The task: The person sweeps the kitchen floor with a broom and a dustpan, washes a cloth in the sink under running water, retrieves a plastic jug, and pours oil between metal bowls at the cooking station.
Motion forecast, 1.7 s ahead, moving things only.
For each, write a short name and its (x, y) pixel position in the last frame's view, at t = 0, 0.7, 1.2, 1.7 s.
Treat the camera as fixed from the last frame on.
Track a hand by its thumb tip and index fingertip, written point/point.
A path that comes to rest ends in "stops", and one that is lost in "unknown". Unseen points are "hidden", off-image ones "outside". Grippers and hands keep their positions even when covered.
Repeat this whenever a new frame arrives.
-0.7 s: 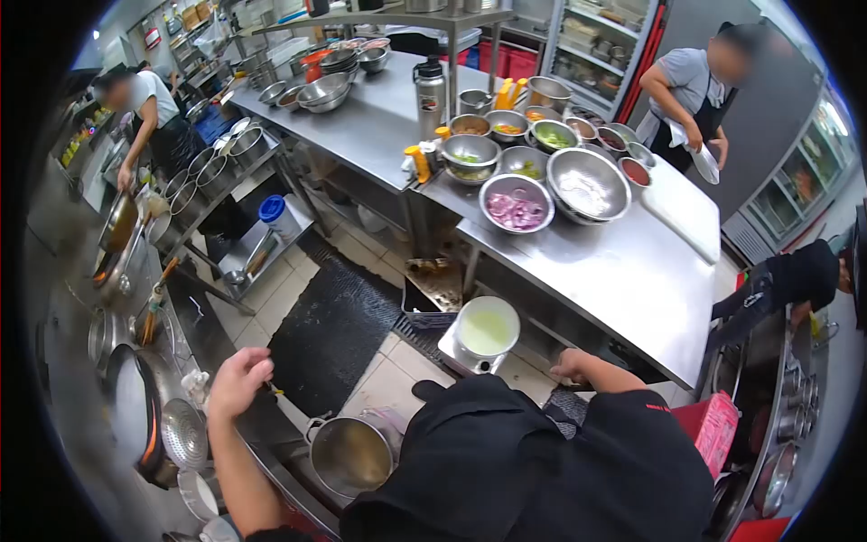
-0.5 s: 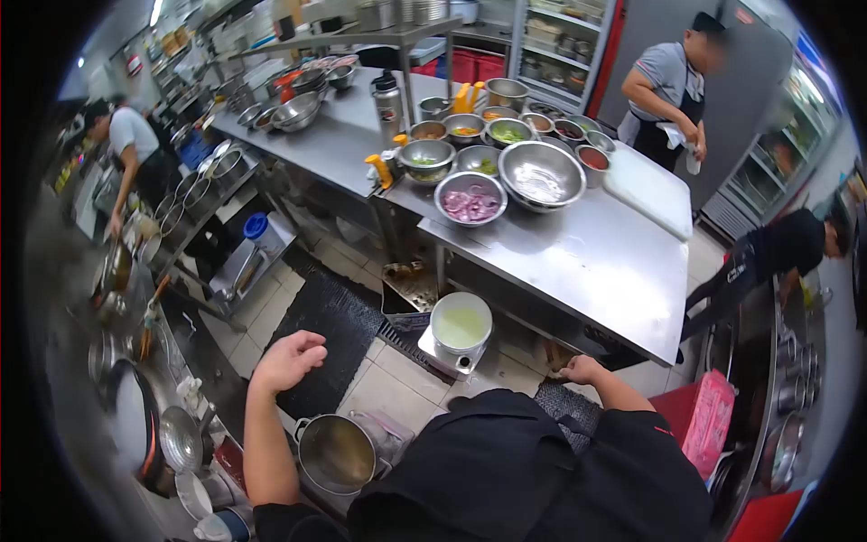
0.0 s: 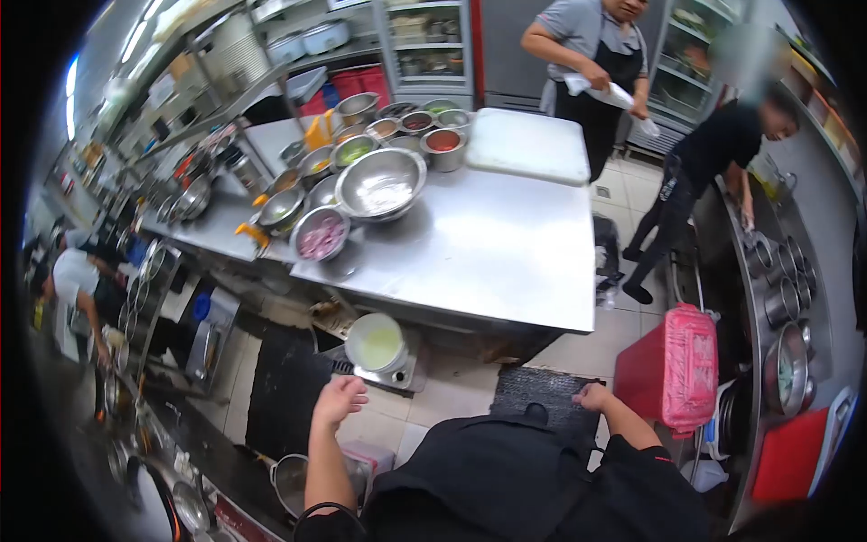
left hand: (359, 382)/(361, 382) (563, 276)/(552, 269) (696, 306)/(693, 296) (740, 323)/(736, 317)
right hand: (572, 399)/(581, 397) (646, 432)/(648, 438) (655, 445)/(652, 453) (616, 520)/(606, 532)

